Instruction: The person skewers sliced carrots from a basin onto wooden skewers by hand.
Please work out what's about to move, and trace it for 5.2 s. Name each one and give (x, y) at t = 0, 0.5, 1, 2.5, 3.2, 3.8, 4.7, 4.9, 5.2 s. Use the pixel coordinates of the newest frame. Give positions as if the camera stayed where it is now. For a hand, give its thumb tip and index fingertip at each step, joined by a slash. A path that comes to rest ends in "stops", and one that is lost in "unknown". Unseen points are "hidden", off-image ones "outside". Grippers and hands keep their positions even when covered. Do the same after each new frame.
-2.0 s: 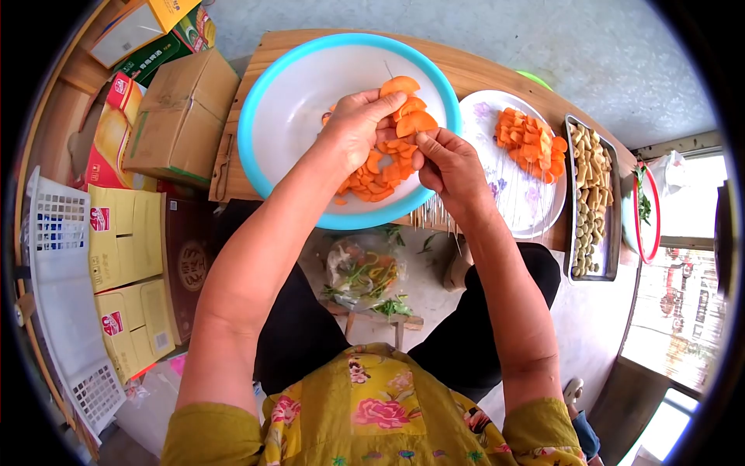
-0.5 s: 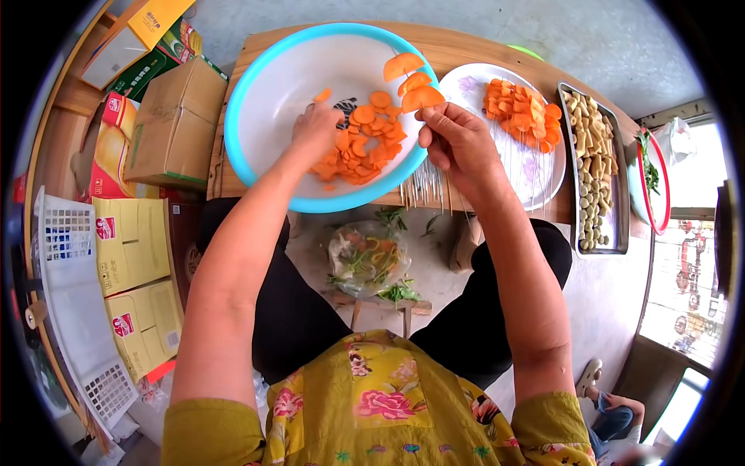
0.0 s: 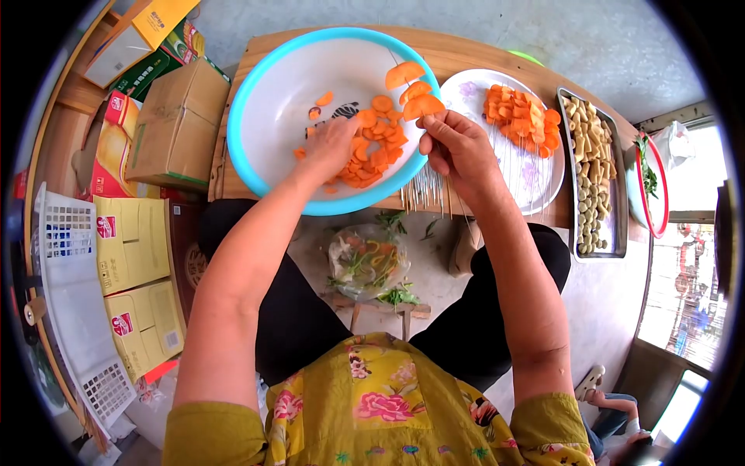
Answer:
skewer with carrot slices: (417, 93) (395, 113) (390, 114) (389, 111) (392, 112) (396, 109) (394, 113) stops
half-moon carrot slice: hidden (348, 83) (352, 76) (369, 83) (369, 80) (371, 78) (367, 82) (367, 81) (357, 75)
left hand: (348, 136)/(354, 130) (343, 83)/(348, 74) (345, 76)/(352, 68) (358, 80)/(358, 78) (357, 77)/(355, 76) (358, 74)/(362, 76) (354, 79)/(357, 78) (354, 77)/(358, 76) (343, 72)/(347, 71)
right hand: (429, 118)/(424, 127) (415, 135)/(411, 145) (408, 137)/(408, 149) (404, 134)/(404, 143) (410, 136)/(411, 142) (415, 134)/(413, 140) (415, 138)/(412, 144) stops

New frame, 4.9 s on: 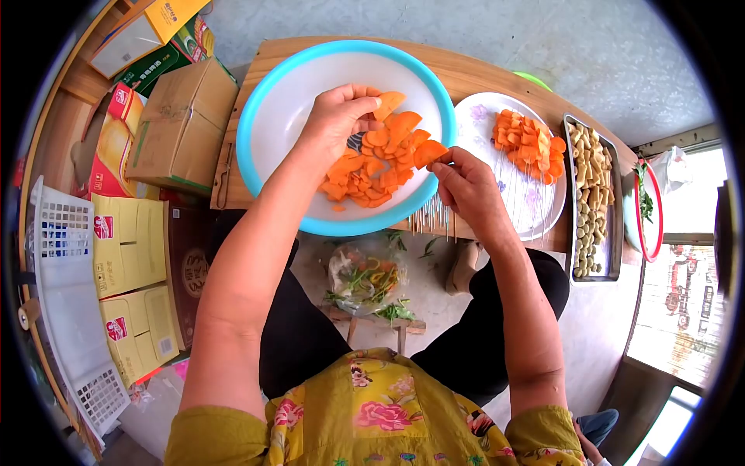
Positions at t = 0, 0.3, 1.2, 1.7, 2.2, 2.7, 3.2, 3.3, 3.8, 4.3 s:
skewer with carrot slices: (418, 140) (418, 143) (435, 137) (436, 138) (416, 139) stops
pale carrot slice: hidden hidden hidden hidden (367, 97) (377, 97) (379, 97) (380, 98) (387, 103) (384, 105)
left hand: (376, 98)/(380, 97) (365, 92)/(368, 91) (382, 160)/(380, 144) (400, 134)/(396, 132) (365, 94)/(369, 86) (370, 96)/(369, 91) (372, 94)/(374, 92) stops

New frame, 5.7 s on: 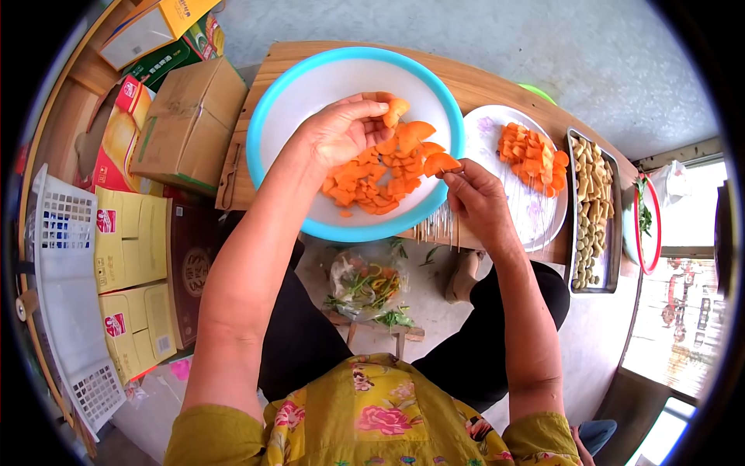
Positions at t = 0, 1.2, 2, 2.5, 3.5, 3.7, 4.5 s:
skewer with carrot slices: (430, 151) (416, 132) (418, 128) (420, 134) (433, 136) (451, 130) (463, 139)
pale carrot slice: (396, 111) (398, 98) (398, 97) (396, 94) (416, 105) (439, 99) (449, 106)
left hand: (383, 104)/(389, 99) (400, 105)/(401, 102) (415, 121)/(412, 110) (412, 114)/(415, 113) (395, 98)/(403, 105) (397, 129)/(398, 130) (354, 151)/(352, 148)
right hand: (447, 175)/(441, 180) (434, 168)/(426, 172) (435, 167)/(426, 170) (433, 163)/(428, 169) (445, 160)/(436, 163) (462, 159)/(452, 162) (474, 166)/(463, 170)

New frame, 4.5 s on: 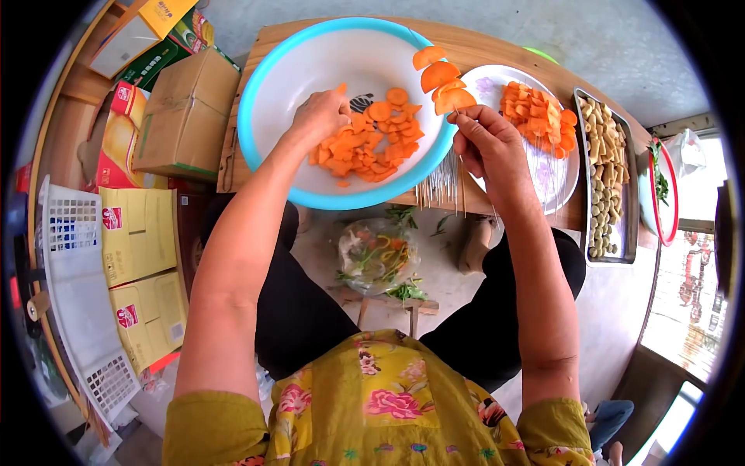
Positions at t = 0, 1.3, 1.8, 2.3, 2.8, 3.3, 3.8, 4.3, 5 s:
skewer with carrot slices: (448, 90) (433, 102) (403, 113) (404, 114) (402, 113) (402, 111) (400, 108) stops
pale carrot slice: (428, 57) (410, 73) (381, 90) (382, 91) (382, 90) (381, 87) stops
small carrot slice: hidden (352, 99) (359, 66) (360, 65) (375, 77) (365, 65) (360, 64) (361, 64) (371, 71)
left hand: (345, 119)/(343, 117) (363, 93)/(359, 97) (352, 66)/(354, 65) (353, 65)/(355, 63) (363, 75)/(367, 72) (354, 61)/(356, 62) (345, 60)/(356, 65) (347, 62)/(356, 66) (358, 65)/(368, 68)
right hand: (463, 118)/(452, 123) (449, 128)/(440, 136) (425, 139)/(419, 146) (425, 138)/(418, 145) (422, 137)/(414, 142) (421, 136)/(415, 140) (421, 136)/(417, 142) (419, 135)/(412, 138) (416, 134)/(409, 139)

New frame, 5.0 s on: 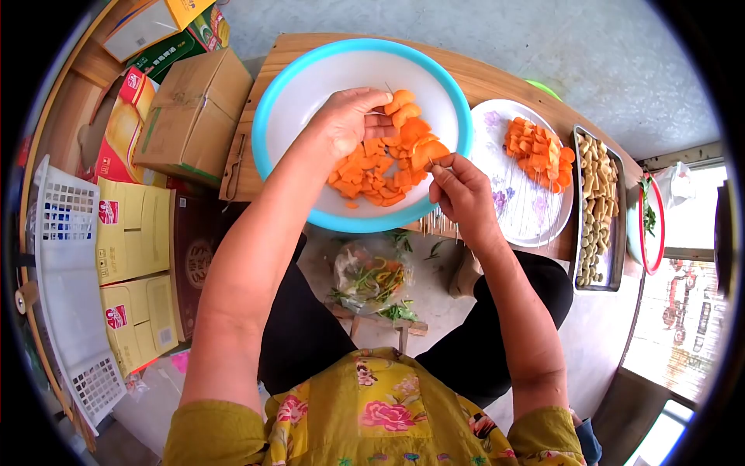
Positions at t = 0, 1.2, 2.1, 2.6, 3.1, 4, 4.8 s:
skewer with carrot slices: (423, 143) (529, 137) (563, 171) (551, 173) (551, 173) (551, 173) hidden
pale carrot slice: (406, 114) (516, 120) hidden hidden hidden hidden hidden
small carrot slice: (399, 100) (513, 101) hidden hidden hidden hidden hidden
thin skewer: hidden hidden hidden hidden hidden (461, 245) (393, 183)
right hand: (437, 168)/(429, 172) (521, 175)/(515, 173) (568, 205)/(568, 202) (468, 236)/(472, 238) (457, 238)/(465, 238) (467, 267)/(462, 274) (418, 200)/(413, 195)

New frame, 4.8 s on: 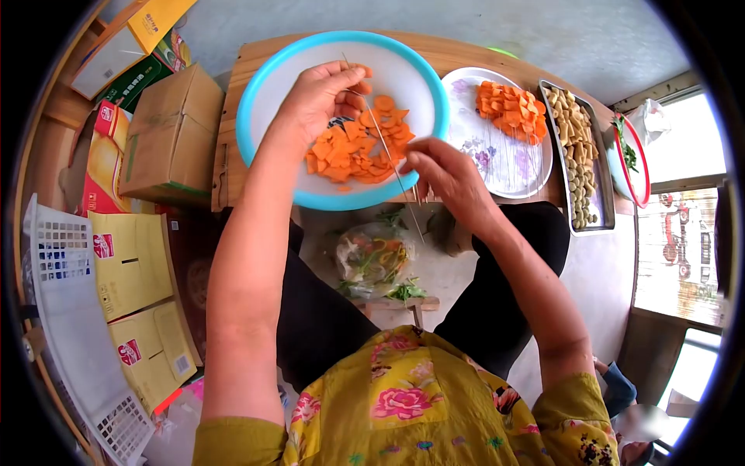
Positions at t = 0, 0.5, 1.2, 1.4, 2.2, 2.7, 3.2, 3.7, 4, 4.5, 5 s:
thin skewer: (385, 149) (431, 127) (450, 128) (447, 131) (441, 138) (433, 151) (433, 151) (432, 147) (430, 145) (432, 146) (435, 129)
round carrot slice: (384, 103) (384, 103) (384, 103) (384, 103) (374, 81) (368, 70) (375, 73) (374, 75) (371, 74) (376, 74) (400, 91)
left hand: (362, 70)/(369, 76) (373, 89)/(374, 92) (371, 128)/(373, 116) (366, 136)/(368, 121) (376, 78)/(372, 76) (370, 66)/(370, 66) (378, 63)/(377, 69) (366, 59)/(373, 65) (361, 59)/(369, 64) (366, 61)/(372, 65) (391, 76)/(400, 83)
right hand: (413, 159)/(406, 158) (427, 87)/(414, 91) (447, 87)/(433, 91) (443, 87)/(430, 92) (429, 101)/(415, 101) (414, 113)/(397, 107) (411, 108)/(396, 103) (405, 105)/(395, 99) (405, 104)/(393, 94) (405, 105)/(394, 94) (412, 95)/(409, 102)

